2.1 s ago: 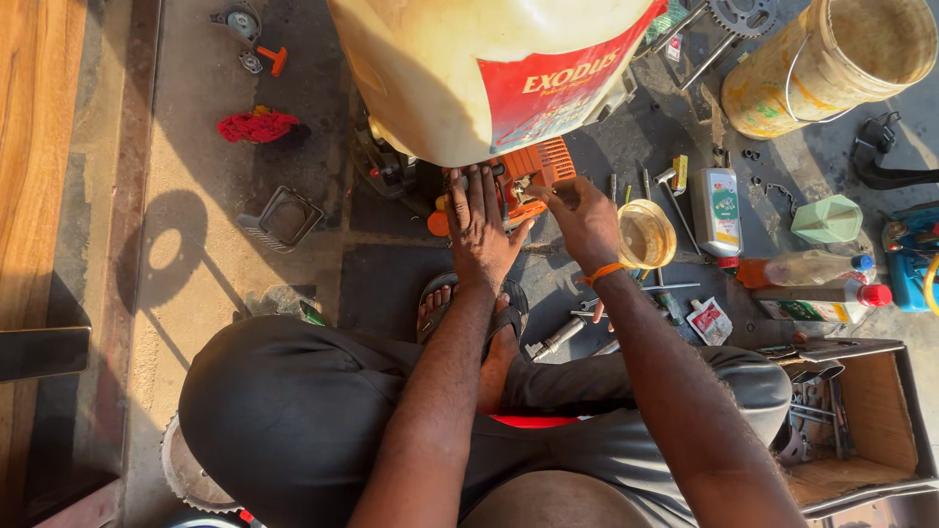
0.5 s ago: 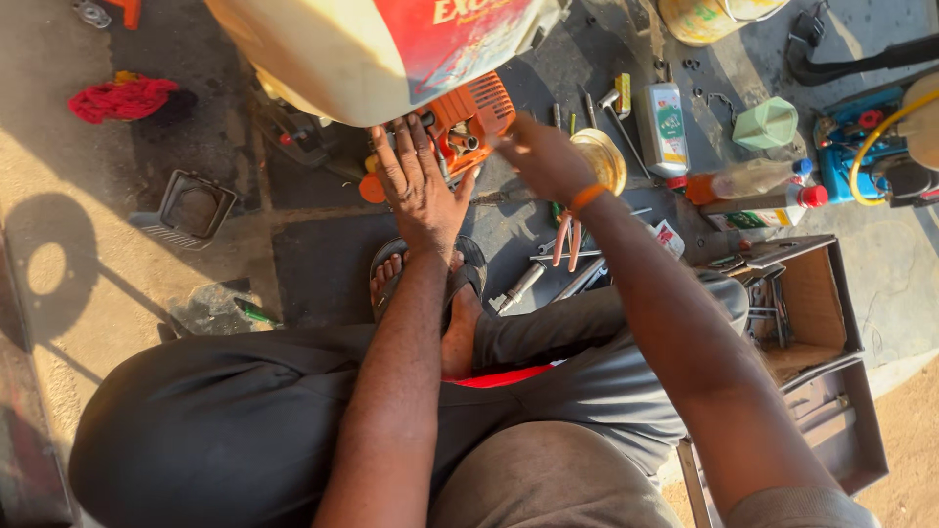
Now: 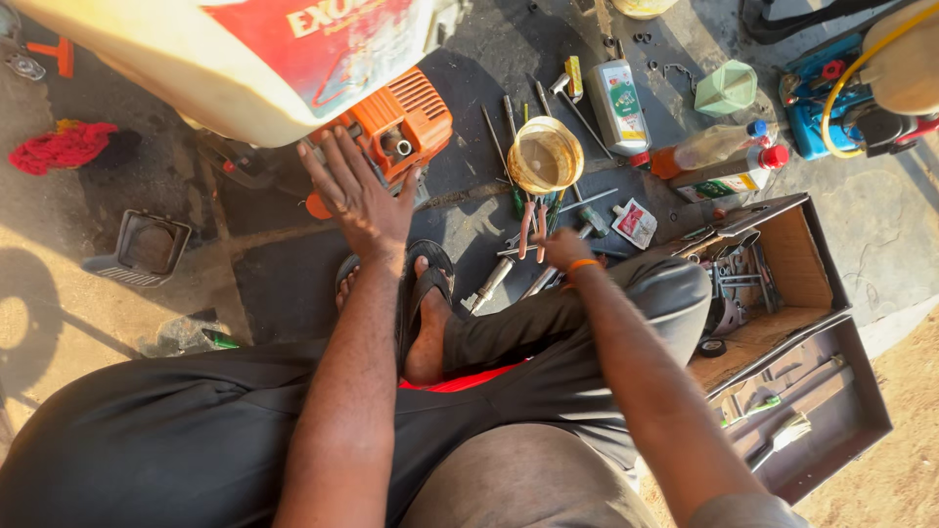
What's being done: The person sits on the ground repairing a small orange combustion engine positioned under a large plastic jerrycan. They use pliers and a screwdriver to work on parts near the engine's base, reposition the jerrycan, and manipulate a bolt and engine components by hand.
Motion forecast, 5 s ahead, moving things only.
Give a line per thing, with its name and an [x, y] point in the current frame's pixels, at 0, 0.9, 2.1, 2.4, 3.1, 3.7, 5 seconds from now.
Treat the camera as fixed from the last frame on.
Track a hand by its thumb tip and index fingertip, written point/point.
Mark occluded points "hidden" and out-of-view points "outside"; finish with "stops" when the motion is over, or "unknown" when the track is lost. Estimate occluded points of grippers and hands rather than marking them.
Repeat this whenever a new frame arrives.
teal T-handle hex key: hidden hidden hidden hidden [490, 238] [428, 201] [393, 167]
left hand: [419, 167]/[335, 131] [411, 185]/[329, 135] [422, 192]/[332, 142] [422, 193]/[331, 143] [414, 169]/[341, 125] [417, 175]/[355, 121] [373, 170]/[349, 122]
right hand: [524, 231]/[549, 238] [527, 219]/[539, 208] [546, 200]/[541, 193] [536, 208]/[537, 197] [475, 210]/[469, 220] [425, 186]/[415, 195] [388, 186]/[407, 179]

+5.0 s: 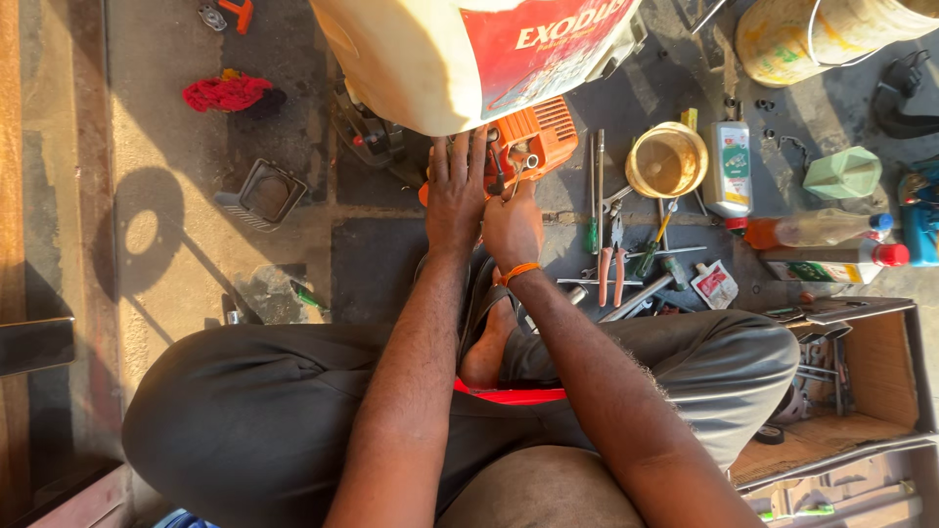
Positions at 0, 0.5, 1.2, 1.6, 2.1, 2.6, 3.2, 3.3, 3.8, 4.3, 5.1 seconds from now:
left hand: [483, 174]/[478, 126] [474, 187]/[458, 133] [479, 137]/[439, 111] [479, 164]/[440, 123] [489, 155]/[441, 124] [486, 163]/[434, 128] [492, 160]/[442, 131] [493, 157]/[436, 130] [492, 148]/[460, 163] [499, 159]/[502, 167] [511, 174]/[499, 171]
right hand: [494, 192]/[512, 190] [492, 183]/[510, 185] [498, 179]/[517, 184] [497, 200]/[520, 193] [511, 195]/[537, 175] [522, 143]/[504, 162] [520, 154]/[514, 166] [515, 157]/[521, 165] [507, 141]/[523, 142] [527, 141]/[523, 147] [530, 162]/[531, 131]

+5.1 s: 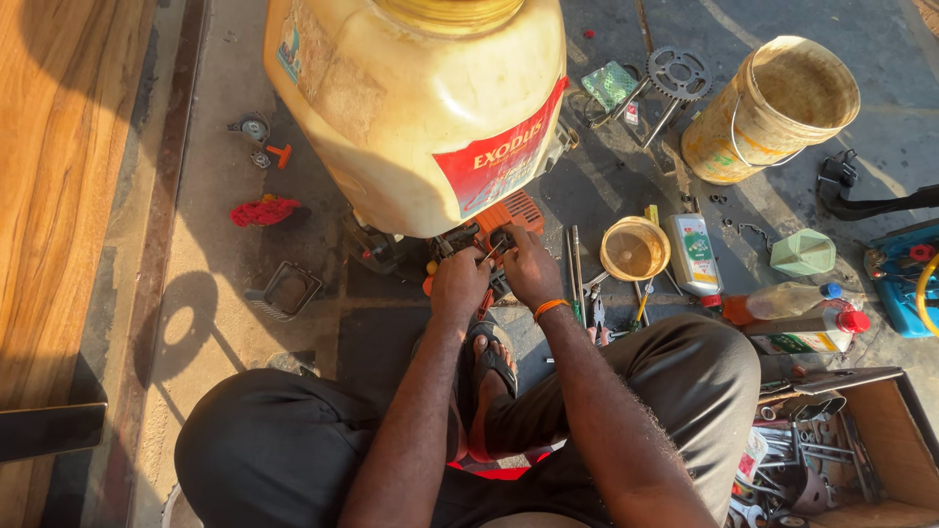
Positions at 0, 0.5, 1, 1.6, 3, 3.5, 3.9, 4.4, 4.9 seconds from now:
left hand: [493, 263]/[483, 261] [492, 254]/[480, 264] [497, 246]/[479, 263] [501, 240]/[496, 272] [504, 258]/[512, 256] [505, 259]/[510, 261] [508, 236]/[512, 240] [510, 246]/[515, 257] [510, 255]/[517, 264]
right hand: [508, 253]/[507, 228] [500, 259]/[510, 264] [497, 272]/[494, 276] [517, 249]/[525, 247] [514, 254]/[513, 234] [522, 245]/[510, 228] [515, 246]/[505, 220] [516, 246]/[516, 226] [517, 249]/[518, 230]

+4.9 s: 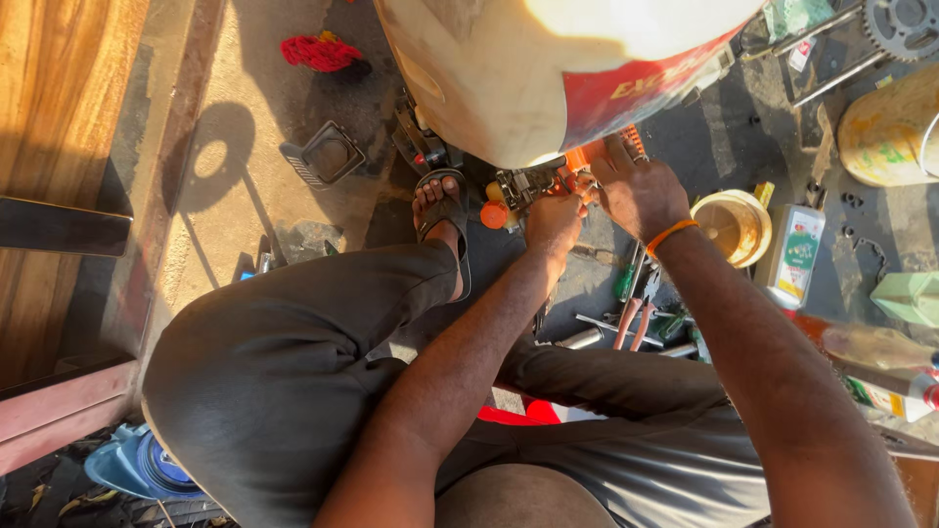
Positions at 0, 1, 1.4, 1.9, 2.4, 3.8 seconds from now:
teal T-handle hex key: hidden hidden [575, 207] [591, 287] [569, 284] [575, 304]
long green-handled screwdriver: [628, 273] [628, 273] [628, 273] [628, 273] [654, 239] [535, 323]
left hand: [581, 194]/[584, 206] [572, 169]/[553, 199] [559, 210]/[545, 221] [586, 298]/[576, 291] [592, 314]/[570, 291] [572, 214]/[578, 221]
right hand: [594, 192]/[604, 169] [637, 290]/[651, 308] [637, 266]/[638, 280] [609, 282]/[623, 260] [605, 288]/[621, 259] [527, 297]/[511, 289]

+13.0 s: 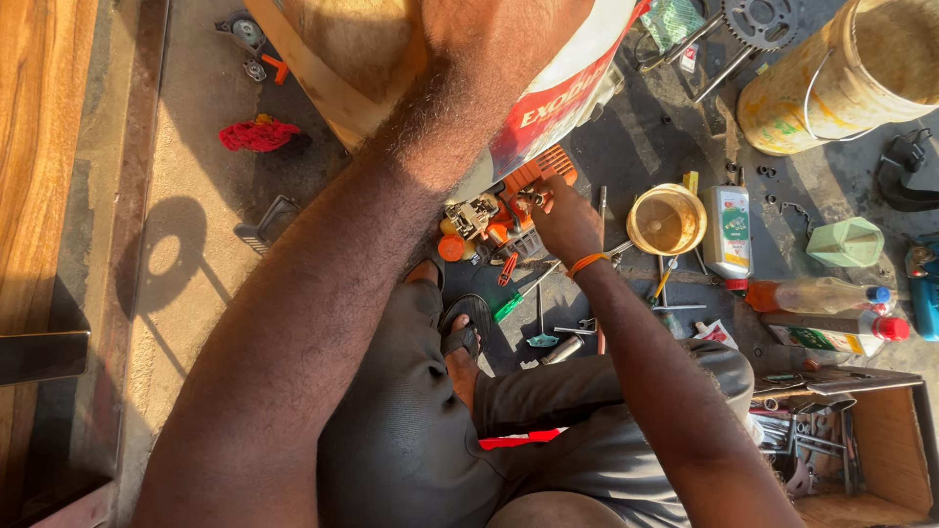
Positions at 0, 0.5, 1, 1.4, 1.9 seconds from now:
right hand: [525, 204]/[539, 188] [546, 203]/[570, 206] [552, 296]/[576, 297] [544, 202]/[555, 196] [520, 196]/[527, 196]

